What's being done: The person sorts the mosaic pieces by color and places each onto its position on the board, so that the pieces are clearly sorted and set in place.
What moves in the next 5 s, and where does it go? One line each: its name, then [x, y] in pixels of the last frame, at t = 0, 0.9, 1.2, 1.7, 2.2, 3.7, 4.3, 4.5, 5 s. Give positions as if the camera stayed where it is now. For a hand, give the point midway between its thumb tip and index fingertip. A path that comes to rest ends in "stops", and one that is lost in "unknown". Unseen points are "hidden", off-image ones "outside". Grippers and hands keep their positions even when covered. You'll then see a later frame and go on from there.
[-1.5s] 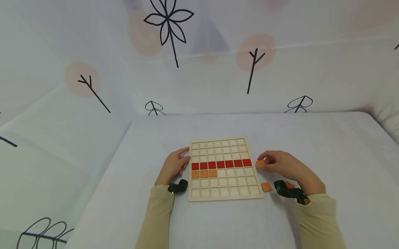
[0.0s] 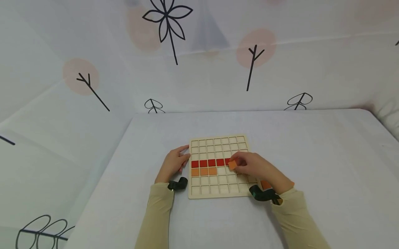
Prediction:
orange square tile: [233, 165] [226, 169] [224, 169] [223, 170] stops
right hand: [238, 166] [233, 169] [232, 170] [231, 172] [229, 172] [240, 169] [252, 170] [255, 170] [263, 175]

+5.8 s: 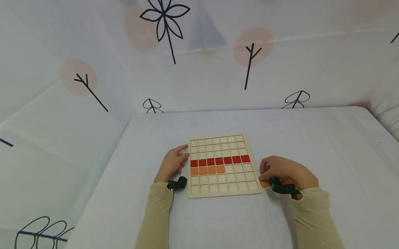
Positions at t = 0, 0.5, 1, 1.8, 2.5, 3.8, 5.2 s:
orange square tile: [264, 183] [265, 183] [264, 184] [265, 176] [266, 169] [258, 162] [244, 162]
right hand: [268, 178] [268, 178] [267, 177] [268, 176] [271, 171] [262, 162] [251, 164]

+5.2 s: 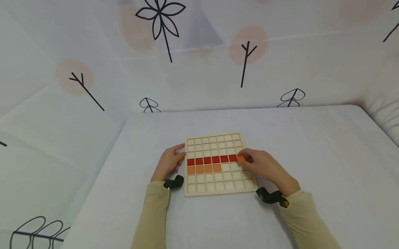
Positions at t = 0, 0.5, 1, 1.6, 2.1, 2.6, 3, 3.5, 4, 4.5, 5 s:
orange square tile: [241, 160] [235, 163] [229, 164] [228, 165] stops
right hand: [247, 161] [240, 164] [236, 164] [235, 166] [235, 166] [234, 167] [234, 167] [237, 166] [242, 163] [251, 161] [260, 160]

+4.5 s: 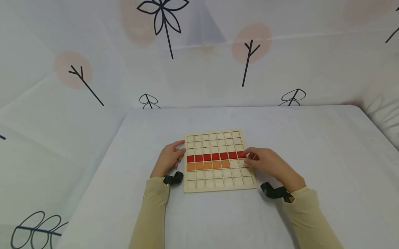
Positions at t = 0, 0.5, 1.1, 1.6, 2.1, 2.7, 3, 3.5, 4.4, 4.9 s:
orange square tile: [283, 178] [283, 178] [283, 178] [283, 178] [283, 178] [283, 180] [284, 178] [285, 175] [284, 171] [284, 167]
right hand: [250, 160] [259, 159] [269, 164] [278, 172] [282, 178] [286, 182] [288, 179] [290, 177] [288, 173] [286, 169]

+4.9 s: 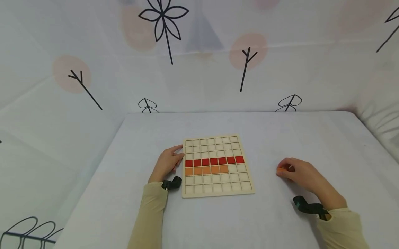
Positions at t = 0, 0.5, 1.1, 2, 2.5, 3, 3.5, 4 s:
orange square tile: [281, 170] [277, 171] [270, 168] [258, 166] [247, 166] [242, 167] [239, 167] [234, 168]
right hand: [283, 172] [280, 172] [273, 167] [262, 166] [252, 167] [248, 168] [245, 168] [242, 168]

